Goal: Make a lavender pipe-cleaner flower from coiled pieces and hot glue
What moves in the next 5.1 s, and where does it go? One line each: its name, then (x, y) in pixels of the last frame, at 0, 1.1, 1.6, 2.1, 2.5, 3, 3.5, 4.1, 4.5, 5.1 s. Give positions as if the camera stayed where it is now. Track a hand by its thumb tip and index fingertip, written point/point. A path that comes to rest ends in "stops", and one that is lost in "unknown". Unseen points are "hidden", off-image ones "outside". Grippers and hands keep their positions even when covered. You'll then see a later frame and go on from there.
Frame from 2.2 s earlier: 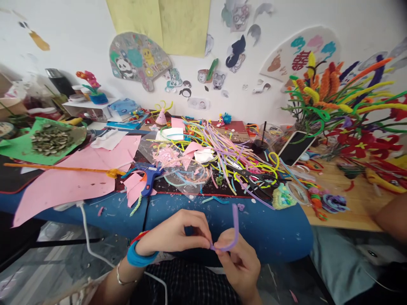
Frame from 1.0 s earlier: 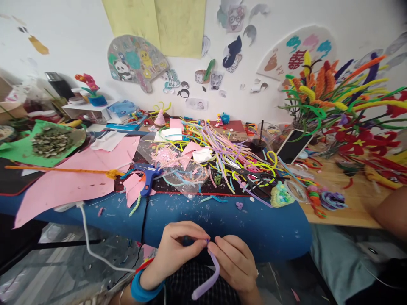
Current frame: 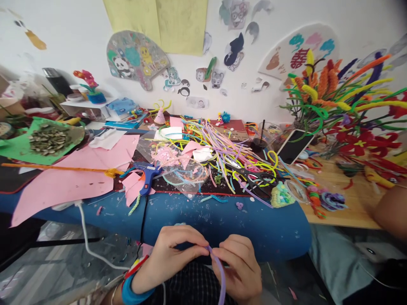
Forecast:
lavender pipe cleaner: (222, 274) (234, 272) (243, 262) (226, 219) (225, 218) (258, 203) (247, 219) (246, 229) (247, 229) (227, 193)
left hand: (210, 251)/(211, 251) (212, 252)/(213, 256) (210, 249)/(214, 245) (208, 247)/(216, 242) (207, 244)/(216, 244) (210, 224)/(216, 218) (224, 220)/(230, 218) (220, 223)/(224, 221) (221, 220)/(223, 221) (212, 197)/(210, 198)
right hand: (218, 253)/(213, 254) (220, 247)/(215, 252) (218, 245)/(213, 253) (213, 238)/(215, 250) (210, 240)/(218, 254) (249, 208)/(250, 213) (234, 218)/(231, 223) (228, 219)/(224, 225) (229, 217)/(224, 223) (262, 187)/(259, 179)

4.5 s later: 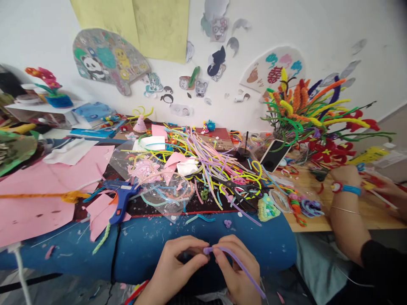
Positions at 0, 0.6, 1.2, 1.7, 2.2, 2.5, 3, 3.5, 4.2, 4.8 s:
lavender pipe cleaner: (238, 261) (214, 220) (197, 204) (188, 207) (189, 207) (184, 203) (184, 216) stops
black scissors: (242, 190) (242, 190) (284, 183) (236, 210) (184, 240) (184, 239) (186, 244) (159, 253) (168, 254) (171, 259)
small lavender coiled piece: hidden hidden hidden hidden hidden hidden (172, 216) (175, 221) (180, 229) (233, 221)
left hand: (209, 253)/(210, 253) (198, 225)/(196, 224) (184, 215)/(184, 213) (167, 220)/(172, 221) (174, 218)/(178, 218) (173, 217)/(177, 219) (171, 211)/(173, 216) (172, 216)/(179, 229) (183, 222)/(176, 237) (186, 222)/(189, 235)
right hand: (217, 248)/(212, 256) (249, 201)/(246, 192) (272, 194)/(278, 188) unknown

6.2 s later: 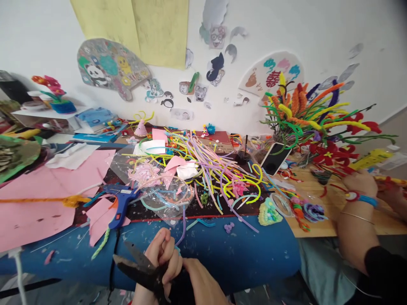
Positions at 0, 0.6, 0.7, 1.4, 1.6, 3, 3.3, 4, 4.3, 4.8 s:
lavender pipe cleaner: (184, 228) (183, 230) (180, 226) (158, 218) (176, 220) (168, 287) (164, 295) (165, 301) outside outside
black scissors: (148, 276) (195, 217) (190, 203) (173, 201) stops
left hand: (170, 229)/(168, 243) (173, 242)/(176, 247) (167, 241)/(170, 247) (164, 226)/(162, 236) (178, 234)/(177, 233) (188, 282)/(189, 285) (188, 287)/(191, 294) (184, 295)/(188, 301) (182, 295)/outside (171, 287)/(186, 291)
right hand: (176, 290)/(176, 272) (196, 237)/(197, 238) (192, 221)/(196, 224) (181, 228)/(176, 219) (186, 242)/(179, 243) (206, 289)/(198, 297) (204, 292)/(196, 301) (201, 296)/outside (193, 292)/outside (197, 300)/(194, 293)

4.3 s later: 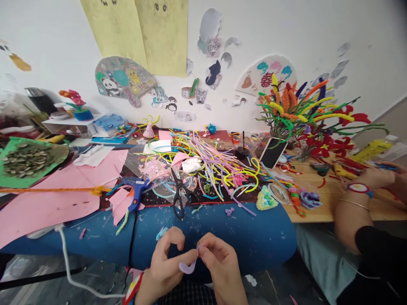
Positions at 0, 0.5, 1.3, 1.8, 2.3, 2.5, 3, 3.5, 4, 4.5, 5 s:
lavender pipe cleaner: (188, 269) (197, 251) (222, 244) (224, 252) (222, 260) (231, 269) (207, 273) (216, 258) (218, 269) (221, 265) (213, 279)
left hand: (190, 248)/(197, 258) (181, 244)/(193, 246) (199, 250)/(201, 253) (199, 259)/(204, 259) (197, 262)/(201, 272) (194, 262)/(198, 265) (187, 269)/(185, 280) (187, 252)/(192, 250) (190, 257)/(194, 264) (192, 261)/(195, 263) (195, 252)/(197, 250)
right hand: (198, 247)/(198, 257) (201, 249)/(199, 243) (210, 251)/(206, 255) (209, 257)/(205, 263) (202, 260)/(199, 267) (207, 263)/(206, 267) (194, 267)/(189, 271) (196, 258)/(194, 262) (199, 257)/(194, 262) (200, 265)/(195, 266) (202, 260)/(195, 257)

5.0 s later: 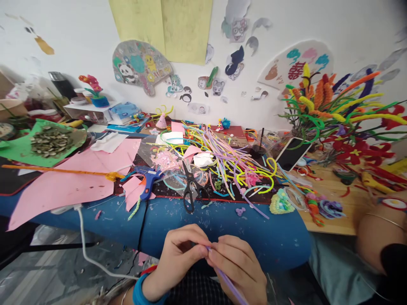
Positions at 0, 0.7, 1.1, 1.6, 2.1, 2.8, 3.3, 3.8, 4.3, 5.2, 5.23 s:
lavender pipe cleaner: (228, 282) (228, 288) (232, 287) (233, 284) (239, 278) (232, 273) (233, 263) (231, 271) (234, 248) (230, 259) (230, 263)
left hand: (209, 251)/(211, 249) (213, 259)/(217, 258) (211, 257)/(219, 252) (207, 257)/(218, 252) (202, 254)/(212, 247) (204, 251)/(208, 258) (208, 251)/(213, 245) (204, 255)/(210, 250) (198, 251)/(209, 244) (207, 252)/(211, 247) (208, 251)/(210, 247)
right hand: (216, 259)/(209, 256) (218, 262)/(212, 260) (217, 264)/(213, 263) (220, 259)/(214, 261) (221, 264)/(214, 262) (223, 257)/(217, 262) (223, 249)/(218, 254) (220, 257)/(212, 259) (222, 244)/(219, 252) (217, 247)/(210, 249) (217, 248)/(209, 249)

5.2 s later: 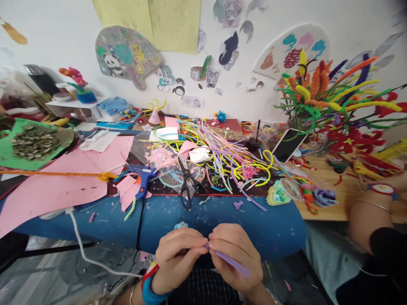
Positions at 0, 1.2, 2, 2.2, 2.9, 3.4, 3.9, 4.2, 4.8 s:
lavender pipe cleaner: (229, 260) (225, 263) (228, 234) (229, 239) (224, 237) (195, 209) (190, 199) (218, 201) (232, 190)
black scissors: (186, 180) (186, 180) (186, 180) (186, 180) (186, 180) (188, 181) (198, 185) (242, 192) (334, 203)
left hand: (206, 249)/(209, 245) (202, 249)/(209, 246) (209, 248)/(209, 245) (207, 244)/(209, 244) (209, 243)/(209, 238) (184, 217)/(184, 217) (183, 214)/(185, 211) (208, 210)/(214, 211) (230, 200)/(232, 201)
right hand: (216, 246)/(207, 248) (214, 253)/(205, 253) (216, 234)/(217, 241) (214, 238)/(215, 243) (208, 233)/(209, 239) (194, 202)/(196, 190) (203, 199)/(203, 194) (243, 210)/(241, 198) (307, 239)/(298, 219)

